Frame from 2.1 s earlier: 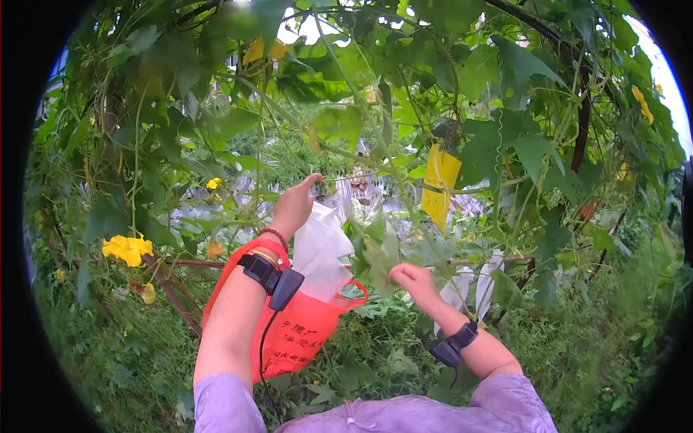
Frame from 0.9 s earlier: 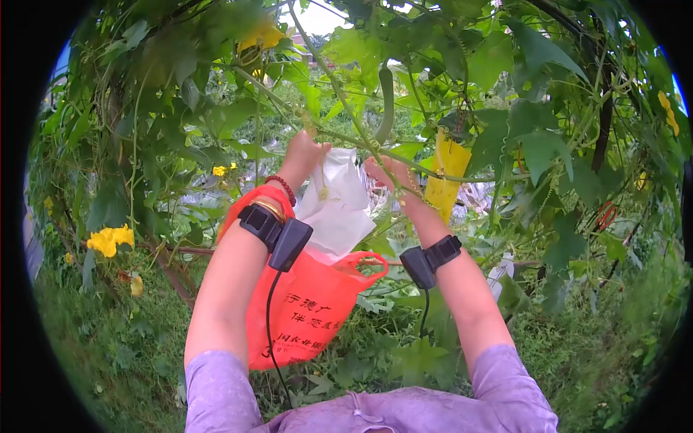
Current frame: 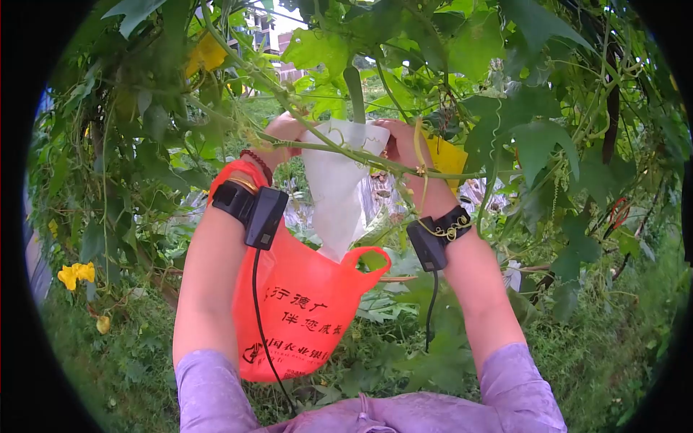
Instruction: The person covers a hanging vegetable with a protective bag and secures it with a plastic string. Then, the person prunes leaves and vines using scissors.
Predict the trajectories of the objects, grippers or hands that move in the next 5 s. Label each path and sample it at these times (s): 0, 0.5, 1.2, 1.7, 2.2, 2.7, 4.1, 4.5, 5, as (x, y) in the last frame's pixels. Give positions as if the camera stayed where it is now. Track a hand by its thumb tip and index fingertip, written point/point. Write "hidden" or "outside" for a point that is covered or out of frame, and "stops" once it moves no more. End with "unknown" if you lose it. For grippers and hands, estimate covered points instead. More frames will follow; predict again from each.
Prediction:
white protective bag: (341, 179) (350, 126) (368, 98) (345, 108) (353, 131) (358, 170) (326, 113) (335, 130) (335, 130)
red plastic carrier bag: (298, 305) (301, 289) (294, 282) (292, 270) (278, 295) (277, 314) (291, 287) (284, 295) (265, 323)
left hand: (315, 125)/(315, 115) (319, 79)/(306, 50) (322, 36)/(330, 31) (330, 33)/(338, 33) (308, 63)/(315, 61) (335, 125)/(328, 119) (290, 45)/(302, 36) (295, 73)/(289, 55) (265, 139)/(269, 130)
right hand: (378, 121)/(373, 126) (367, 77)/(366, 74) (382, 46)/(370, 44) (390, 71)/(390, 59) (399, 196)/(409, 166) (381, 163)/(417, 131) (334, 179)/(334, 177) (362, 190)/(359, 172) (358, 253)/(349, 240)

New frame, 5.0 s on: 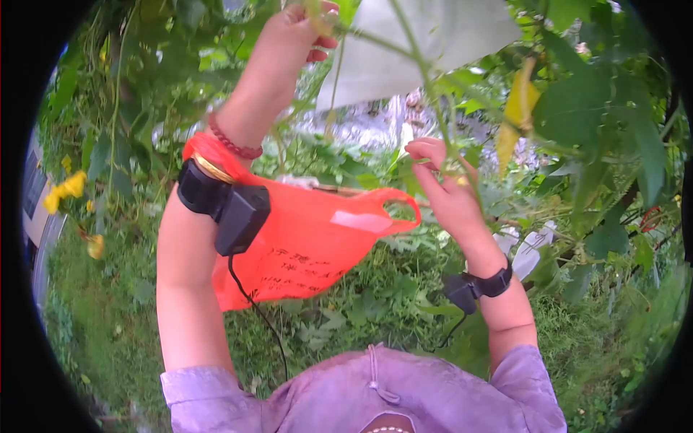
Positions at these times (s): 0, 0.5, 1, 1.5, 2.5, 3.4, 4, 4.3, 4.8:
red plastic carrier bag: (298, 238) (244, 303) (215, 308) (216, 320) (287, 314) (246, 303) (228, 305) (233, 319) (288, 330)
bundle of red plastic string: hidden hidden hidden hidden (348, 301) (323, 249) (336, 277) (321, 275) (299, 261)
left hand: (333, 17)/(336, 12) (243, 199)/(253, 187) (198, 270)/(216, 252) (253, 282)/(263, 285) (306, 254)/(308, 255) (175, 212)/(181, 210) (236, 248)/(243, 235) (273, 275)/(279, 248) (305, 268)/(316, 267)
right hand: (421, 167)/(414, 150) (306, 330)/(297, 327) (284, 344)/(281, 343) (302, 340)/(295, 335) (352, 280)/(344, 257) (402, 257)/(397, 256) (382, 244)/(376, 234) (352, 241)/(342, 228) (355, 231)/(345, 217)

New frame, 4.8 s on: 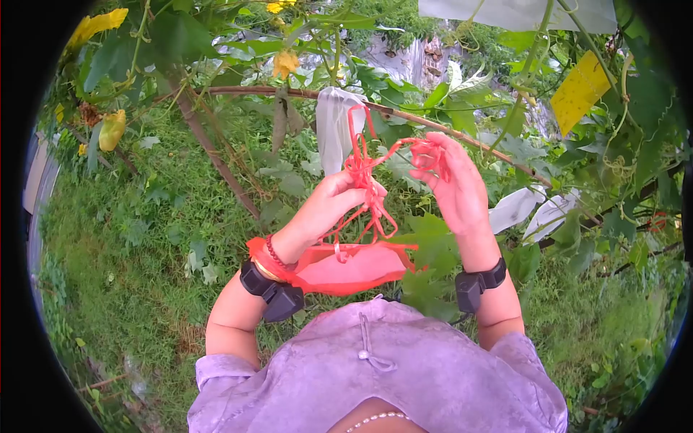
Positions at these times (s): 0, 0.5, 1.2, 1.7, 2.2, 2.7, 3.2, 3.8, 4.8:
red plastic carrier bag: (341, 268) (330, 269) (313, 265) (304, 274) (259, 268) (243, 241) (304, 263) (321, 256) (440, 298)
bundle of red plastic string: (366, 182) (377, 195) (349, 187) (298, 205) (238, 197) (332, 213) (308, 257) (383, 175) (471, 263)
left hand: (371, 191)/(380, 191) (373, 194)/(372, 195) (336, 181)/(339, 174) (291, 160)/(302, 174) (216, 166)/(225, 178) (340, 174)/(345, 187) (365, 171)/(360, 144) (390, 202)/(394, 205) (461, 259)/(457, 254)
right hand: (448, 152)/(430, 136) (403, 170)/(394, 164) (419, 166)/(414, 171) (487, 148)/(470, 145) (542, 182)/(531, 170) (330, 223)/(335, 196) (317, 267)/(317, 256) (443, 197)/(433, 171) (489, 275)/(482, 266)

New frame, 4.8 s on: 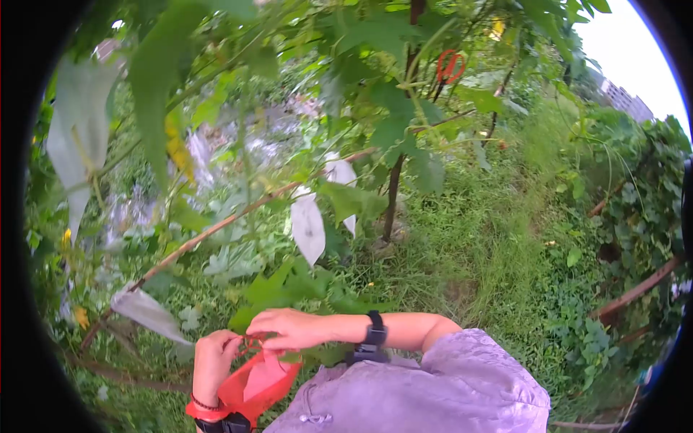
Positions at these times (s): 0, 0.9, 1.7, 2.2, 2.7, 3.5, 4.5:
red plastic carrier bag: (258, 384) (304, 314) (281, 329) (243, 374) (226, 400) (224, 405) (279, 370)
bundle of red plastic string: (249, 344) (281, 322) (279, 324) (257, 347) (234, 369) (233, 373) (262, 365)
red-handled scissors: (448, 69) (447, 60) (488, 96) (439, 302) (295, 358) (261, 352) (455, 143)
left hand: (242, 347)/(239, 345) (274, 313)/(276, 314) (268, 317)/(270, 317) (239, 334)/(239, 341) (218, 348)/(227, 354) (225, 355)/(233, 355) (164, 322)/(169, 320)
right hand: (265, 343)/(258, 338) (444, 76)/(437, 66) (492, 98)/(488, 92) (435, 307)/(427, 299) (286, 367)/(277, 360) (247, 351)/(251, 367) (467, 147)/(463, 134)

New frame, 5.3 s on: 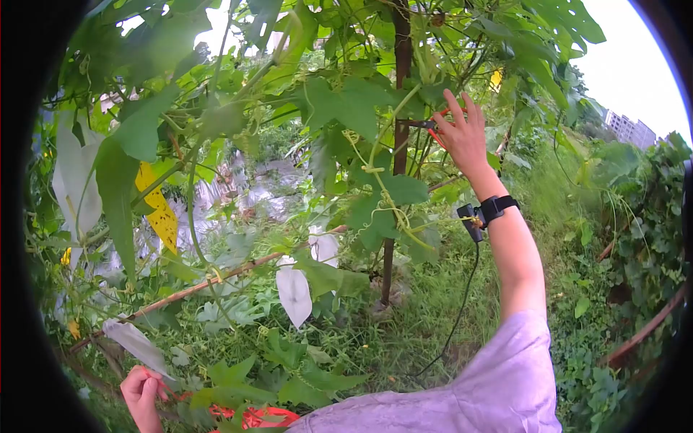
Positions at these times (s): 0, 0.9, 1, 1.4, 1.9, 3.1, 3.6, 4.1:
white protective bag: (78, 179) (78, 179) (78, 179) (78, 179) (78, 179) (78, 179) (77, 175) (86, 153)
red plastic carrier bag: (254, 419) (217, 430) (215, 431) outside hidden hidden (92, 385) (99, 346)
bundle of red plastic string: (233, 415) hidden hidden hidden hidden outside (118, 381) (135, 352)
short piece of red plastic string: (162, 388) (159, 391) (159, 391) (126, 379) hidden hidden hidden hidden
red-handled scissors: (431, 127) (429, 133) (421, 136) (437, 145) (444, 141) stops
left hand: (153, 377)/(158, 384) (143, 377)/(150, 379) (143, 375)/(149, 376) (79, 344)/(84, 343) unknown
right hand: (449, 130)/(443, 119) (433, 142)/(431, 128) (423, 146)/(419, 133) (443, 160)/(431, 144) (392, 416)/(370, 347) (125, 239)/(124, 226) (88, 152)/(104, 170) (92, 104)/(94, 111)

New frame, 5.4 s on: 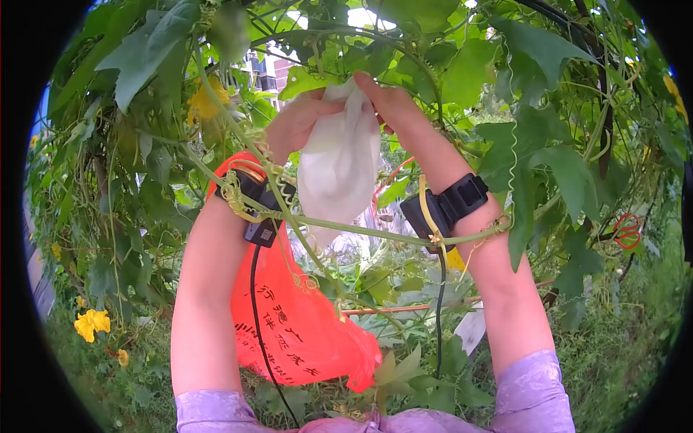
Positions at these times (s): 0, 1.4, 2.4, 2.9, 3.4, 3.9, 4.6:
white protective bag: (339, 160) (353, 173) (348, 181) (340, 182) (334, 192) (344, 195) (345, 195)
red plastic carrier bag: (292, 325) (294, 318) (285, 326) (292, 326) (283, 337) stops
short piece of red plastic string: (388, 182) hidden (351, 144) (346, 74) (362, 85) (360, 78) (363, 79)
left hand: (345, 100)/(356, 96) (358, 99)/(338, 101) (356, 102)/(357, 103) (358, 85)/(357, 91) (349, 127)/(336, 123) (360, 106)/(355, 91) (358, 122)/(359, 110)
right hand: (361, 86)/(359, 107) (377, 106)/(389, 99) (366, 106)/(360, 101) (359, 97)/(351, 97) (351, 92)/(345, 94) (363, 105)/(357, 108) (372, 106)/(383, 88)

